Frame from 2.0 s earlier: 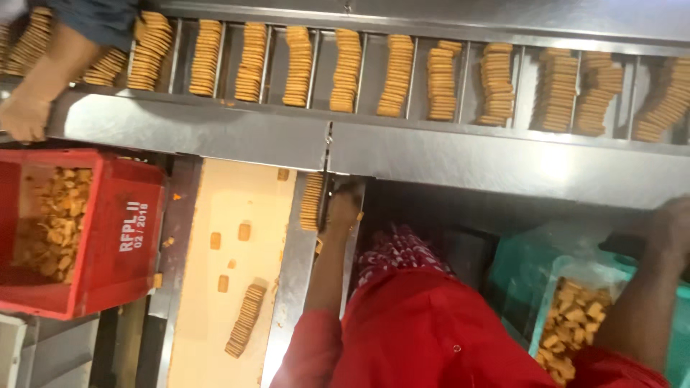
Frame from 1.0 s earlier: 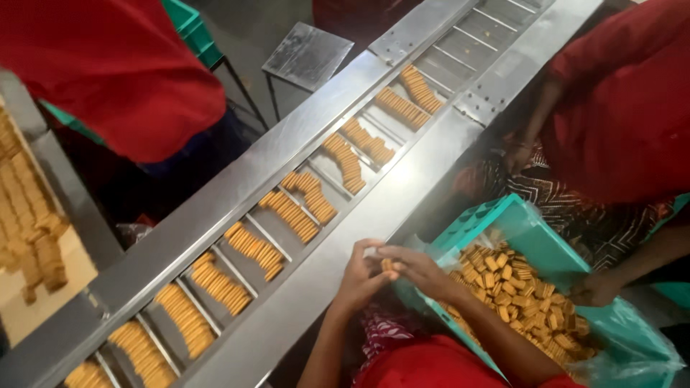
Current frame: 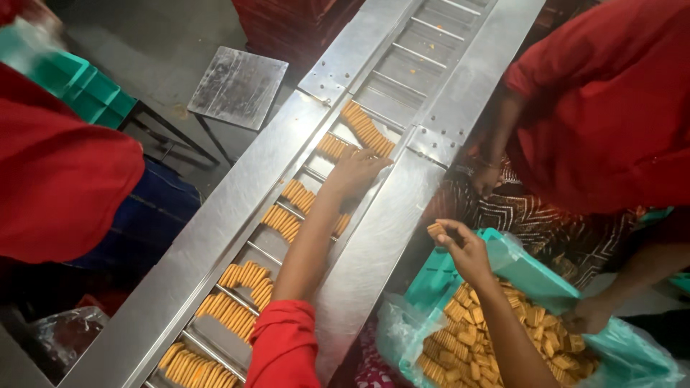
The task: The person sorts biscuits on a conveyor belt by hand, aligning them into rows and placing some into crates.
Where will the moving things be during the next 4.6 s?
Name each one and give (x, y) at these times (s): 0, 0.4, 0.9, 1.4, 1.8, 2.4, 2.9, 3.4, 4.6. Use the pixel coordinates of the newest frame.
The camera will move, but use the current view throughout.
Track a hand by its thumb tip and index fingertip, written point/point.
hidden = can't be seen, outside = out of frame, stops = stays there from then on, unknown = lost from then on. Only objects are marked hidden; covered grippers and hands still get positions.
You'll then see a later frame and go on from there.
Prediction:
small bunch of biscuits: (437, 231) (423, 208) (424, 228) (432, 249) (425, 252) (425, 252) (421, 252) (404, 207) hidden
left hand: (376, 177)/(391, 161) (375, 181)/(387, 167) (373, 177)/(388, 162) (373, 177)/(388, 161) (378, 184)/(391, 163) (376, 181)/(388, 166) (369, 179)/(386, 164) (368, 180)/(381, 172) (359, 188)/(369, 173)
right hand: (439, 236)/(439, 222) (427, 215)/(425, 200) (428, 237)/(428, 222) (435, 255)/(432, 240) (431, 259)/(429, 243) (428, 258)/(426, 244) (424, 259)/(424, 244) (410, 215)/(407, 207) (374, 192)/(370, 185)

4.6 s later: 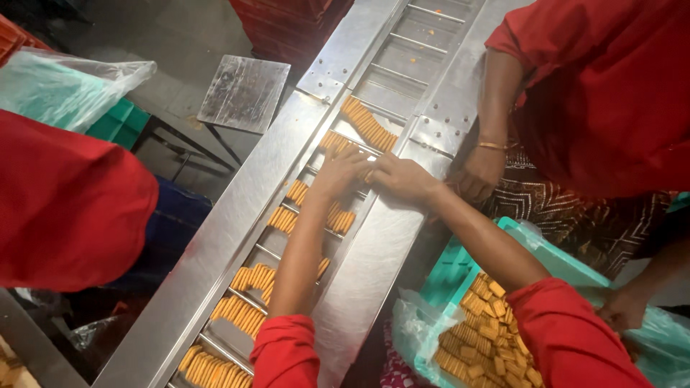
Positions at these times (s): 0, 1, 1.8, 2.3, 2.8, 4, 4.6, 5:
curved row of biscuits: (343, 147) (341, 168) hidden hidden hidden hidden hidden hidden
left hand: (363, 183)/(372, 168) (317, 221)/(321, 192) outside outside outside outside outside outside

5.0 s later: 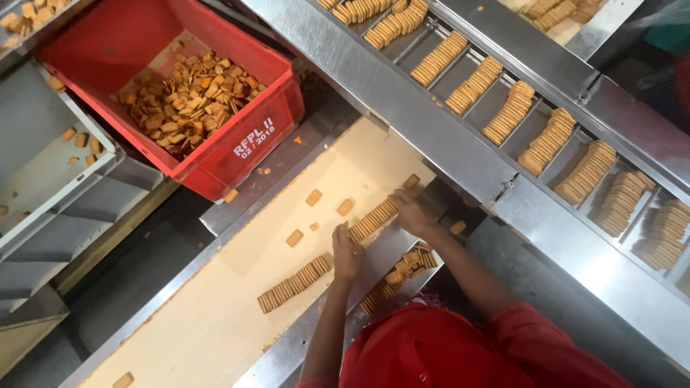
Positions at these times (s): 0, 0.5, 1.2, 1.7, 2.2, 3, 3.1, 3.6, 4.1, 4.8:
row of biscuits: (374, 219) (376, 217) (373, 225) (353, 239) (354, 244) (351, 248) (346, 251) (340, 255) (356, 241) (409, 211)
left hand: (357, 246)/(344, 223) (358, 245)/(343, 222) (373, 237)/(362, 218) (350, 238)/(351, 225) (337, 242)/(353, 227) (338, 241)/(349, 233) (331, 246)/(344, 237) (320, 252)/(340, 237) (346, 254)/(340, 238) (408, 228)/(408, 199)
right hand: (403, 213)/(389, 196) (404, 206)/(395, 188) (386, 231)/(376, 210) (402, 220)/(400, 201) (420, 217)/(405, 204) (384, 229)/(382, 207) (407, 219)/(396, 204) (419, 225)/(399, 213) (365, 242)/(358, 231) (432, 228)/(425, 207)

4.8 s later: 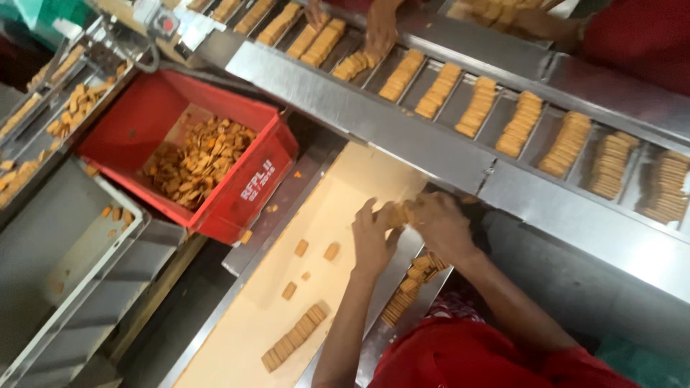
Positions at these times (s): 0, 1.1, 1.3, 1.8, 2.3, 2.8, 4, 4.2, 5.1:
row of biscuits: (397, 214) (551, 205) (550, 205) (554, 212) (649, 339) outside hidden hidden hidden
long row of biscuits: (294, 337) (294, 337) (294, 337) (294, 337) (294, 337) (294, 337) (294, 337) (294, 337) (290, 366)
left hand: (401, 230)/(393, 203) (542, 220)/(550, 187) (541, 221)/(546, 189) (543, 226)/(543, 198) (632, 343)/(670, 333) outside (394, 369)/(395, 354) outside outside/(278, 373)
right hand: (423, 226)/(412, 207) (558, 227)/(567, 195) (560, 228)/(566, 197) (572, 230)/(573, 203) (644, 359)/(674, 343) outside (514, 293)/(514, 283) (369, 319)/(358, 301) (319, 338)/(313, 330)

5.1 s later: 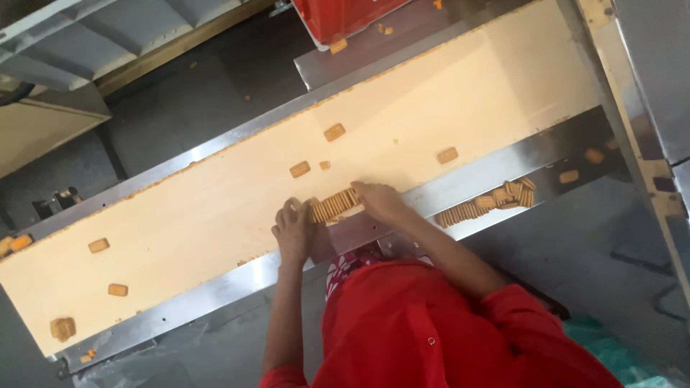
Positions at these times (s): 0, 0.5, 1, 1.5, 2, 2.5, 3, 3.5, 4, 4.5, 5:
long row of biscuits: (333, 205) (409, 168) (458, 137) (441, 145) (441, 145) (441, 145) (441, 145) (441, 145) (442, 147) (446, 146) (448, 142)
pair of loose biscuits: hidden hidden hidden hidden hidden (543, 148) (516, 137) (511, 133) (498, 131) hidden hidden
left hand: (315, 224)/(307, 202) (392, 186)/(390, 161) (435, 179)/(436, 152) (490, 212)/(492, 199) (489, 203)/(486, 199) (440, 187)/(435, 179) (434, 181)/(427, 175) (418, 188)/(413, 183) (395, 168)/(386, 159) (413, 172)/(406, 146) (417, 169)/(410, 141)
right hand: (363, 193)/(356, 182) (431, 177)/(428, 153) (531, 170)/(543, 146) (500, 206)/(509, 187) (508, 190)/(509, 182) (547, 146)/(546, 133) (530, 130)/(527, 122) (519, 126)/(521, 117) (508, 131)/(507, 114) (503, 139)/(502, 124) (487, 144)/(491, 120)

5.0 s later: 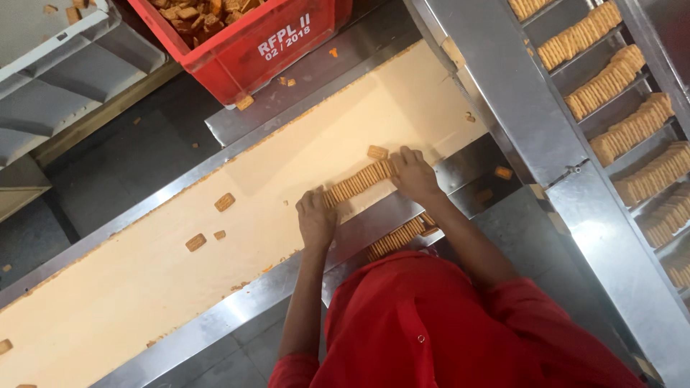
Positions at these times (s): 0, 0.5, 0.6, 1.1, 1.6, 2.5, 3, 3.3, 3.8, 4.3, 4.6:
long row of biscuits: (359, 181) (361, 180) (361, 180) (380, 181) stops
short stack of biscuits: hidden hidden hidden hidden (342, 196) (333, 214) (329, 220) (323, 225) (308, 235) (292, 334) (327, 342)
short stack of biscuits: hidden hidden hidden hidden (405, 170) (421, 178) (418, 183) (408, 188) (403, 192) (332, 223) (323, 262)
left hand: (332, 211)/(320, 186) (341, 210)/(327, 185) (344, 208)/(330, 184) (363, 203)/(350, 182) (348, 207)/(334, 186) (311, 211)/(334, 193) (304, 218)/(327, 198) (311, 215)/(325, 207) (287, 233)/(306, 218) (273, 349)/(276, 320) (316, 358)/(310, 330)
right hand: (394, 180)/(394, 156) (395, 178)/(386, 156) (396, 178)/(385, 158) (408, 180)/(398, 158) (408, 183)/(406, 158) (441, 178)/(424, 155) (441, 184)/(418, 159) (429, 188)/(407, 164) (425, 194)/(403, 169) (339, 213)/(323, 209) (330, 254)/(306, 250)

